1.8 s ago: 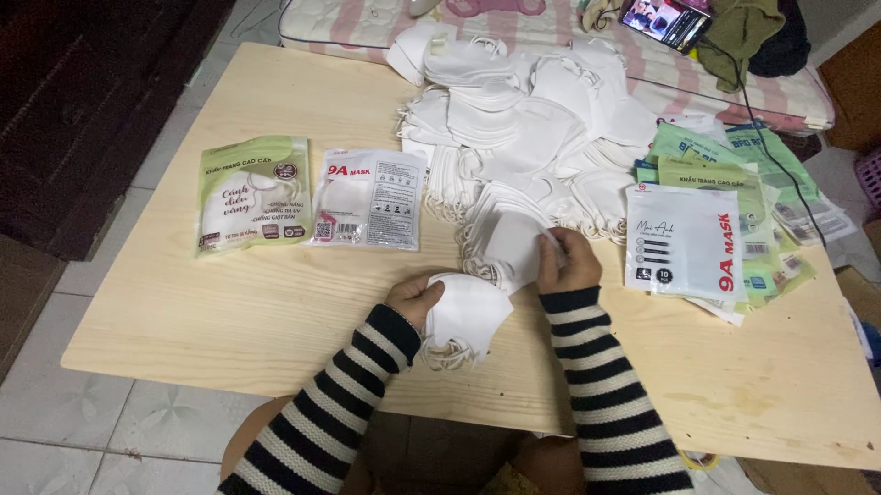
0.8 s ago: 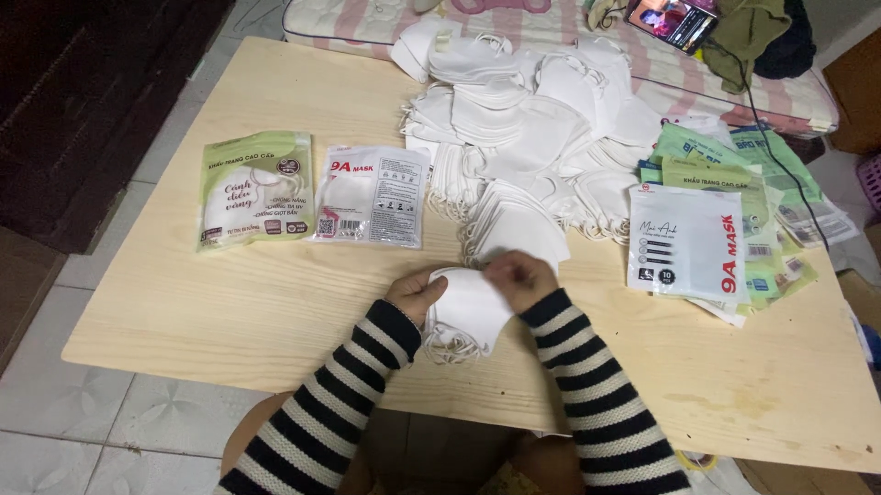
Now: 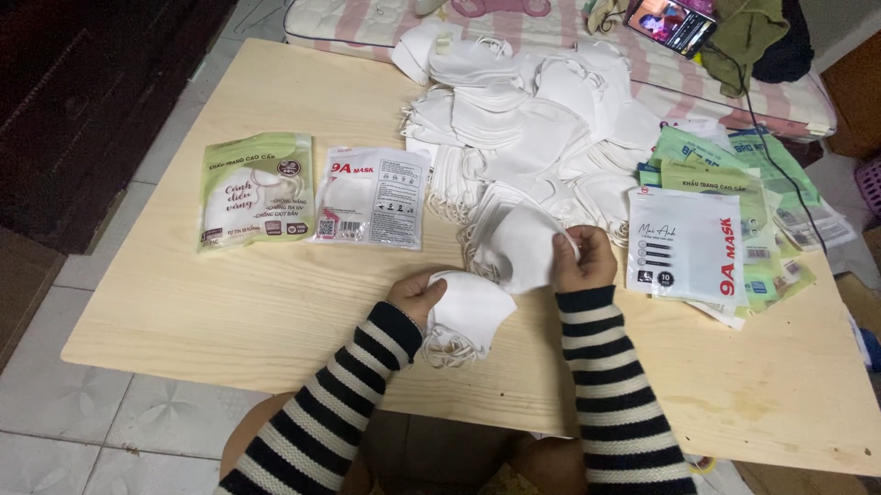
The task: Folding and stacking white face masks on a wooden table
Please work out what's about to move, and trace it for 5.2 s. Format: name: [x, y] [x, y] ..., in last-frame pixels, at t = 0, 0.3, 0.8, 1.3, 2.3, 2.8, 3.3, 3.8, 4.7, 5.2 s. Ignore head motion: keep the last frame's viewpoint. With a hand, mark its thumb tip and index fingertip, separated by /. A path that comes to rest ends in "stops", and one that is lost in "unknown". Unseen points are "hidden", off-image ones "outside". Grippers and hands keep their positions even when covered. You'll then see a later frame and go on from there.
white face mask: [527, 246] [489, 302] hidden hidden hidden hidden hidden hidden hidden hidden
white face mask: hidden [525, 235] [525, 235] [513, 245] [476, 307] hidden hidden hidden hidden hidden
white face mask: hidden hidden hidden hidden [522, 238] [522, 238] [519, 243] [507, 267] hidden hidden
left hand: [449, 278]/[450, 273] [445, 270]/[445, 266] [454, 279]/[455, 268] [454, 281]/[453, 269] [451, 268]/[452, 262] [449, 295]/[463, 281] [446, 290]/[464, 287] [450, 278]/[454, 282] [457, 287]/[458, 289] [447, 284]/[450, 277]
right hand: [564, 233]/[573, 233] [497, 280]/[504, 273] [480, 282]/[489, 278] [516, 261]/[536, 245] [474, 287]/[482, 284] [531, 256]/[558, 229] [541, 253]/[551, 242] [532, 251]/[539, 246] [531, 259]/[561, 229] [552, 239]/[562, 242]

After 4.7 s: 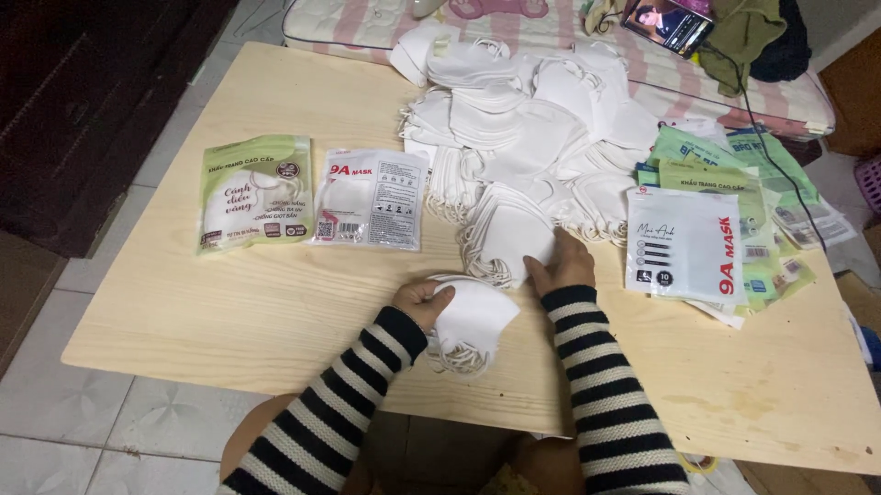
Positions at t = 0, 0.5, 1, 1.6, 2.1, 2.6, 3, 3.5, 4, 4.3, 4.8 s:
white face mask: [518, 239] [516, 238] [482, 288] [473, 292] hidden hidden hidden hidden hidden hidden hidden
white face mask: hidden hidden [518, 229] [518, 229] [518, 229] [514, 237] [521, 232] [476, 298] hidden hidden hidden
left hand: [455, 287]/[456, 289] [445, 284]/[447, 277] [433, 262]/[445, 265] [440, 267]/[446, 268] [447, 274]/[453, 281] [446, 273]/[450, 279] [446, 275]/[448, 282] [443, 271]/[447, 272] stops
right hand: [529, 259]/[559, 229] [549, 239]/[559, 241] [504, 267]/[511, 262] [502, 254]/[504, 252] [528, 253]/[561, 225] [531, 255]/[552, 232] [546, 231]/[561, 232] [495, 285]/[503, 281] [524, 251]/[546, 236] [530, 256]/[554, 230] [543, 244]/[552, 240]

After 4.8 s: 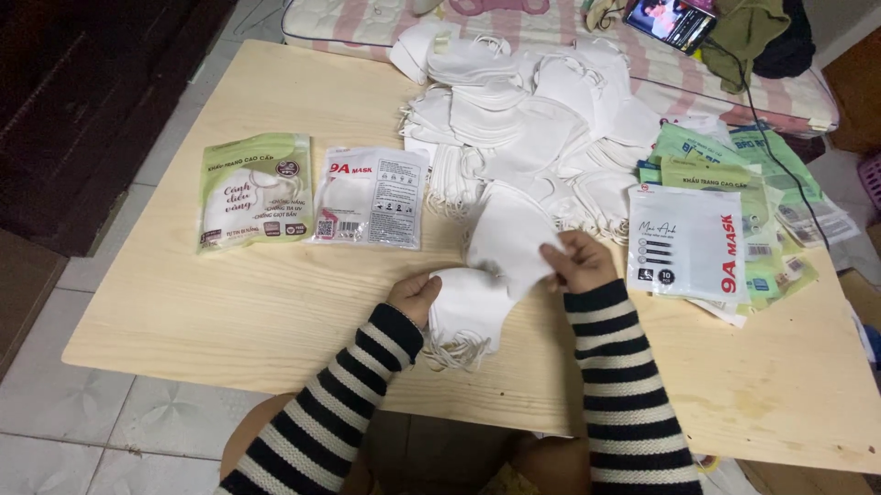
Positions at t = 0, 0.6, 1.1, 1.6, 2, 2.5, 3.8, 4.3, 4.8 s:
white face mask: [512, 243] [474, 299] hidden hidden hidden hidden hidden hidden hidden
white face mask: hidden [517, 229] [517, 229] [512, 231] [511, 231] [511, 231] [481, 280] [476, 298] [473, 299]
right hand: [544, 245]/[553, 241] [495, 289]/[507, 286] [526, 259]/[553, 231] [527, 257]/[547, 235] [527, 258]/[542, 240] [527, 252]/[545, 231] [516, 278]/[518, 269] [505, 305]/[508, 297] [509, 289]/[515, 282]

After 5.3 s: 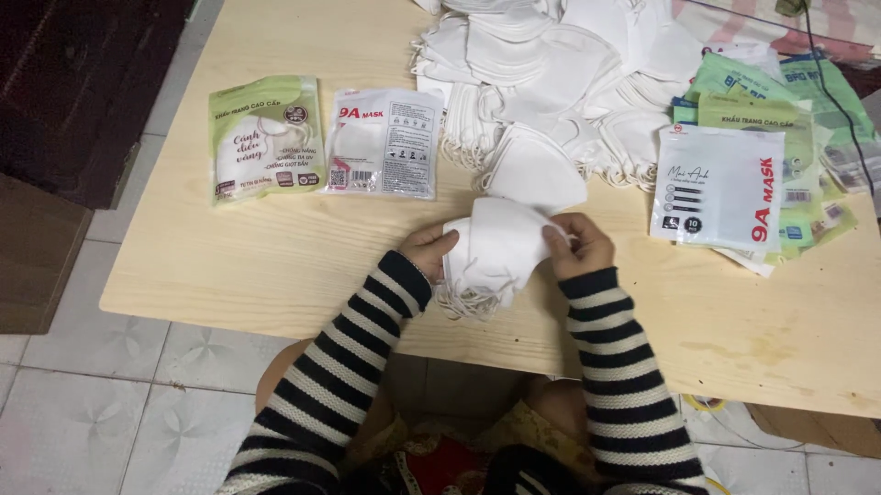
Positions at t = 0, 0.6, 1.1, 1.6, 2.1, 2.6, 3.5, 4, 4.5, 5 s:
white face mask: [505, 245] [491, 257] hidden hidden hidden hidden hidden hidden hidden hidden
white face mask: [537, 168] [537, 168] [537, 168] [533, 181] [529, 222] [494, 252] [490, 257] hidden hidden hidden
white face mask: hidden hidden hidden hidden hidden [538, 176] [538, 176] [538, 176] [535, 178] [532, 229]
left hand: [460, 234]/[462, 228] [465, 235]/[467, 229] [467, 241]/[468, 239] [465, 240]/[466, 238] [459, 236]/[462, 234] [449, 218]/[459, 222] [460, 229]/[463, 229] [465, 240]/[467, 232] stops
right hand: [545, 227]/[550, 222] [517, 238]/[523, 234] [548, 208]/[584, 177] [557, 201]/[563, 194] [572, 206]/[576, 199] [531, 230]/[534, 223] [519, 238]/[524, 232] [554, 204]/[587, 179] [572, 184]/[584, 187] [563, 219]/[575, 206]

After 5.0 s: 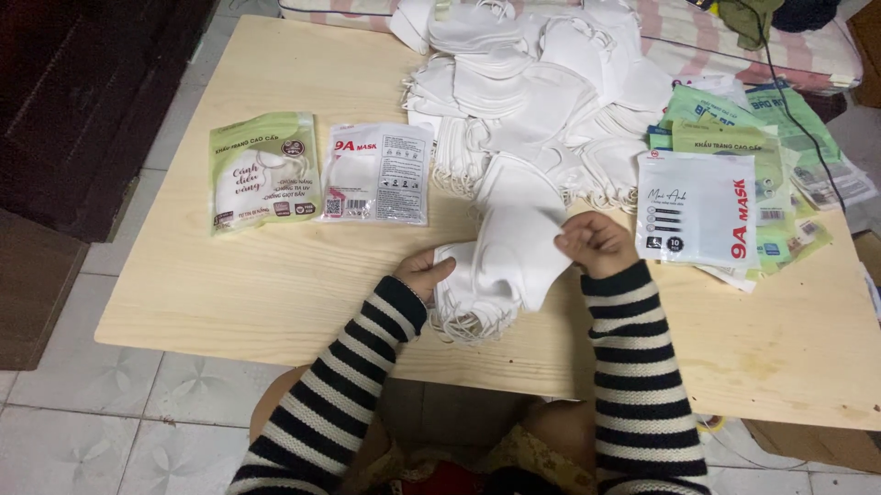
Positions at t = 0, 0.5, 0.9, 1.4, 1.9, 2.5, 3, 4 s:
stack of white face masks: [471, 290] [481, 286] [481, 285] [474, 289] [489, 288] [487, 298] [487, 298] [483, 292]
white face mask: [522, 247] [495, 278] [489, 278] [504, 272] hidden hidden hidden hidden
white face mask: hidden [522, 195] [522, 195] [522, 195] [522, 195] [518, 199] [522, 200] [488, 282]
left hand: [457, 258]/[459, 255] [450, 244]/[456, 251] [451, 243]/[457, 249] [449, 246]/[453, 250] [457, 269]/[445, 222] [465, 278]/[478, 268] [463, 275]/[477, 263] [470, 263]/[466, 276]
right hand: [551, 237]/[562, 225] [521, 260]/[527, 251] [516, 258]/[522, 249] [533, 251]/[539, 242] [552, 223]/[578, 202] [553, 217]/[565, 215] [567, 208]/[576, 212] [539, 224]/[571, 202]

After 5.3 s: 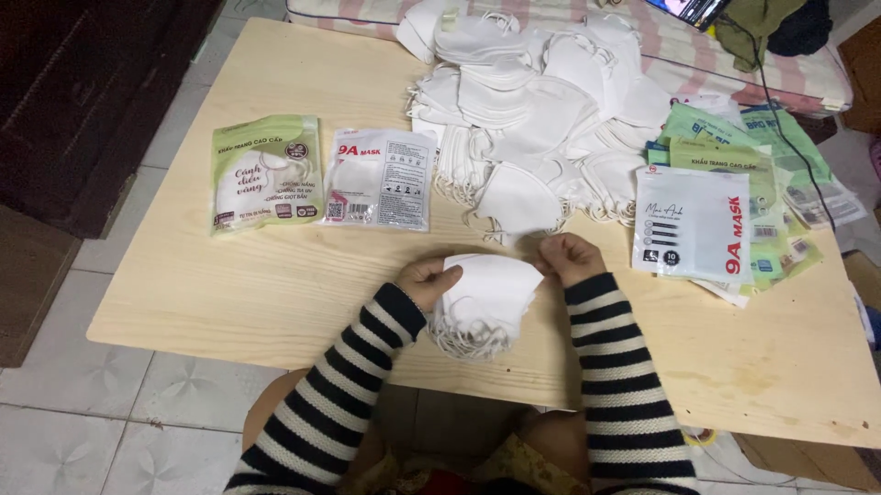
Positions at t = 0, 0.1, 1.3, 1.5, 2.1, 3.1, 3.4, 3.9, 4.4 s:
stack of white face masks: [485, 298] [481, 292] [473, 283] [470, 283] [465, 286] [467, 303] [466, 302] [467, 306] [473, 297]
white face mask: hidden hidden [522, 224] [522, 231] [493, 294] [471, 304] [470, 304] [472, 306] hidden
left hand: [463, 267]/[465, 266] [448, 252]/[455, 248] [455, 257]/[464, 258] [455, 256]/[464, 259] [454, 258]/[463, 264] [455, 257]/[465, 266] [455, 259]/[466, 271] [461, 261]/[469, 289] [460, 267]/[466, 267]
right hand: [543, 241]/[542, 246] [511, 263]/[516, 256] [525, 236]/[551, 200] [530, 230]/[545, 213] [505, 263]/[506, 255] [470, 277]/[472, 268] [471, 272]/[478, 268] [474, 271]/[482, 268] [521, 240]/[550, 209]

